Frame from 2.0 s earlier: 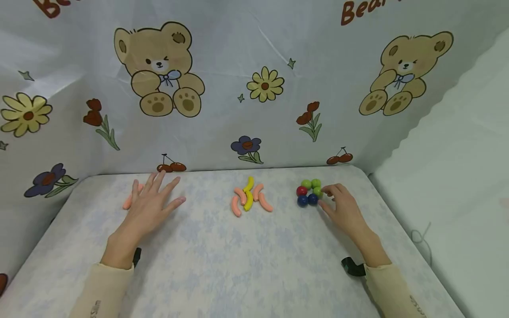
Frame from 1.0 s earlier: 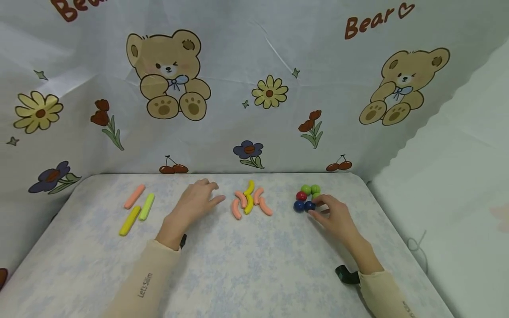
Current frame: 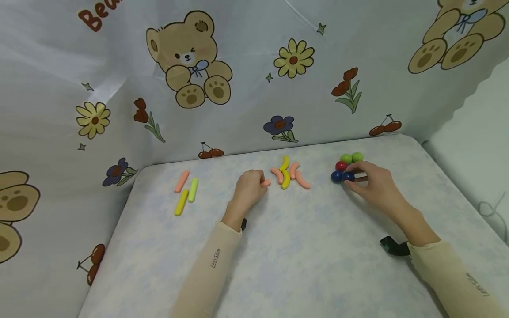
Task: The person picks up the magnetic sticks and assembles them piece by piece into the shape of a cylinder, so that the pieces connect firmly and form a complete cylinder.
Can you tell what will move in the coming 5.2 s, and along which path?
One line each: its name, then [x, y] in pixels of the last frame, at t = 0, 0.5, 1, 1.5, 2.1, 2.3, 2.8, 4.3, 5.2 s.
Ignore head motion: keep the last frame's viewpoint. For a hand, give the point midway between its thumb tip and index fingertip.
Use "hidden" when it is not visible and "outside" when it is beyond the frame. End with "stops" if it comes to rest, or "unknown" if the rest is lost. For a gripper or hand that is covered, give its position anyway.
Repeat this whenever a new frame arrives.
pink curved magnetic stick: [265, 184] [266, 184] [268, 187] [274, 193] [265, 193] [261, 191] [257, 193] [266, 199] [266, 202]
dark blue magnetic ball: [348, 177] [309, 175] [290, 190] [288, 192] [277, 190] [273, 188] [268, 183] [269, 181] [272, 185]
dark blue magnetic ball: [336, 177] [336, 177] [336, 177] [336, 177] [335, 177] [334, 177] [333, 178] [281, 205] [275, 213]
left hand: [270, 185] [270, 186] [273, 188] [281, 194] [271, 195] [268, 194] [264, 190] [270, 191] [271, 194]
right hand: [351, 179] [311, 177] [292, 191] [290, 192] [310, 172] [327, 165] [334, 171] [282, 206] [302, 178]

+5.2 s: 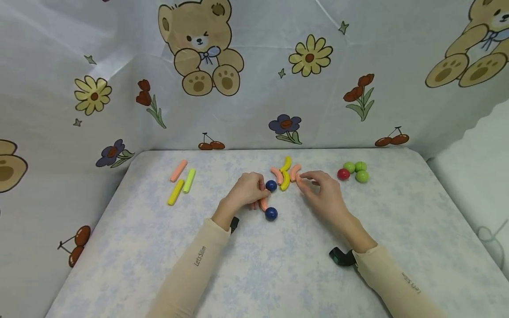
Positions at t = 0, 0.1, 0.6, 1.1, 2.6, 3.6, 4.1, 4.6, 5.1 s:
pink curved magnetic stick: [263, 202] [262, 203] [255, 202] [252, 201] [256, 206] [252, 210] [245, 206] [241, 202] [242, 201]
pink curved magnetic stick: [301, 183] [301, 183] [306, 185] [307, 187] [286, 197] [283, 205] [274, 198] [268, 190] [268, 189]
pink curved magnetic stick: [293, 172] [293, 172] [293, 172] [293, 172] [293, 172] [293, 172] [293, 173] [301, 182] [288, 192]
dark blue magnetic ball: [271, 185] [270, 187] [265, 187] [264, 187] [272, 194] [268, 195] [258, 192] [250, 187] [250, 186]
dark blue magnetic ball: [271, 214] [269, 214] [261, 215] [255, 213] [256, 219] [254, 225] [249, 222] [247, 216] [250, 216]
left hand: [269, 195] [268, 195] [263, 195] [261, 194] [268, 200] [275, 200] [264, 195] [257, 189] [257, 189]
right hand: [303, 182] [304, 184] [306, 189] [312, 189] [292, 194] [294, 192] [300, 173] [303, 183] [290, 195]

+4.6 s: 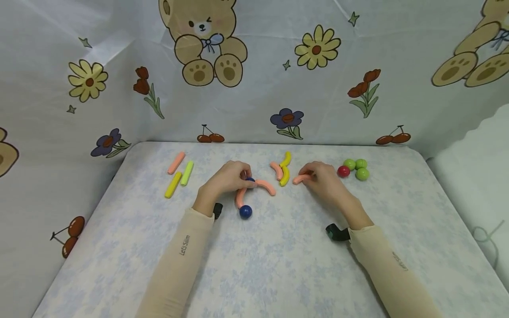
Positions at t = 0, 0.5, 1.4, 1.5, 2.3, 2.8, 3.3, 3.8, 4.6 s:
pink curved magnetic stick: [267, 185] [267, 184] [271, 183] [270, 184] [274, 188] [271, 187] [278, 191] stops
pink curved magnetic stick: [301, 178] [288, 188] [267, 214] [266, 215] [268, 218] stops
dark blue magnetic ball: [250, 181] [250, 180] [257, 181] [258, 183] stops
green magnetic ball: [361, 163] [361, 163] [361, 163] [361, 163] [361, 163] [361, 163] [361, 163] [361, 163] [319, 166]
left hand: [256, 184] [256, 183] [263, 185] [264, 185] [264, 189] stops
right hand: [303, 179] [290, 191] [270, 216] [268, 217] [268, 222] [276, 202] [334, 157] [364, 159] [320, 165]

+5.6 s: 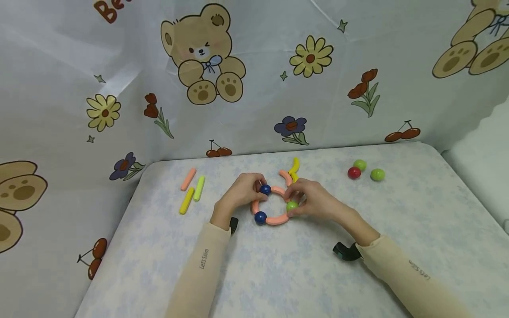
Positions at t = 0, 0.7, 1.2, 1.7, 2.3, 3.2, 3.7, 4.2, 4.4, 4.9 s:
pink curved magnetic stick: [255, 205] [254, 206] [255, 207] [256, 209] hidden hidden [258, 201] [257, 197] stops
pink curved magnetic stick: [279, 191] [279, 192] [280, 195] [282, 195] [284, 191] [288, 200] [280, 192] [282, 193] stops
left hand: [270, 193] [272, 194] [272, 195] [279, 203] [284, 217] [285, 217] [263, 202] [262, 199] stops

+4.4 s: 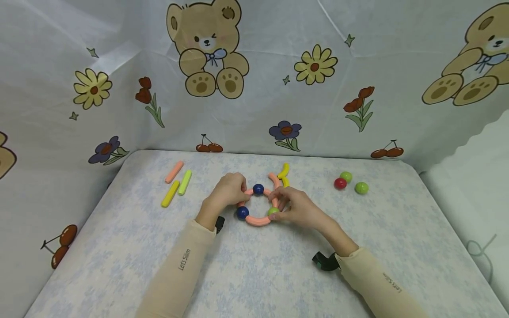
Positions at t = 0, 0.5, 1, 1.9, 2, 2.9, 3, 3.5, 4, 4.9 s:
pink curved magnetic stick: [245, 197] [246, 195] [246, 195] [246, 191] [246, 191] [245, 192] [245, 192] [240, 197] [237, 207] [243, 197]
yellow straight magnetic stick: [170, 193] [170, 193] [170, 193] hidden hidden [169, 183] [174, 177] [230, 174] [250, 181] [255, 178]
left hand: [250, 198] [250, 197] [249, 197] [207, 173] [193, 175] [175, 180] [178, 174] [232, 171] [253, 183] [252, 186]
right hand: [273, 209] [270, 206] [270, 206] [269, 202] [269, 203] [270, 208] [269, 208] [267, 212] [265, 216] [266, 216]

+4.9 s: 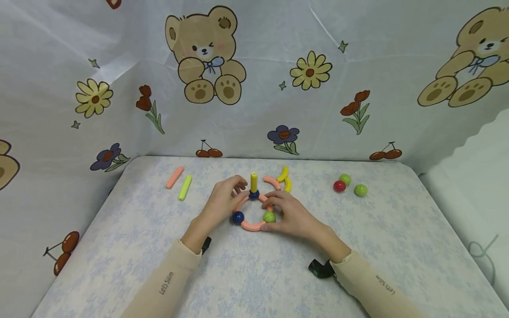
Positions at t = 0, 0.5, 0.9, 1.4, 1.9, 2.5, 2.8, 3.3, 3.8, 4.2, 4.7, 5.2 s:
pink curved magnetic stick: [243, 201] [246, 195] [249, 192] [249, 192] [249, 192] [251, 190] [252, 190] [251, 191] [256, 197] [257, 198] stops
pink curved magnetic stick: [265, 201] [271, 195] [274, 193] [274, 193] [274, 193] [273, 192] [273, 192] [274, 199] [273, 218] [273, 219] [273, 221] [268, 229]
pink curved magnetic stick: [252, 227] [256, 219] [257, 216] [258, 216] [258, 216] [258, 216] [258, 216] [253, 218] [244, 223] [244, 222] [245, 224] [240, 219]
dark blue magnetic ball: [254, 194] [260, 188] [263, 186] [263, 187] [263, 187] [262, 186] [263, 186] [263, 189] [269, 201] [271, 202] [272, 204] [274, 210]
dark blue magnetic ball: [238, 217] [243, 209] [245, 206] [245, 206] [245, 206] [246, 206] [246, 206] [243, 206] [242, 205] [243, 205] [243, 206] [246, 202]
green magnetic ball: [270, 217] [273, 211] [275, 209] [275, 209] [275, 209] [275, 208] [275, 209] [271, 216] [260, 228] [260, 228] [260, 230] [251, 231]
yellow straight magnetic stick: [254, 182] [261, 176] [264, 173] [264, 173] [264, 173] [264, 174] [264, 173] [265, 177] [270, 188] [273, 189] [273, 191] [276, 198]
light green straight magnetic stick: [185, 187] [186, 184] [187, 182] [202, 176] [235, 187] [242, 197] [244, 193] [243, 192] [242, 193] [239, 192] [241, 192] [245, 189]
left hand: [251, 190] [209, 179] [189, 188] [202, 185] [239, 193] [247, 205] [248, 204] [247, 203] [247, 204] [247, 204] [249, 207] [247, 201]
right hand: [266, 220] [270, 213] [272, 210] [272, 210] [272, 210] [271, 210] [271, 210] [271, 204] [275, 201] [274, 202] [274, 204] [270, 216]

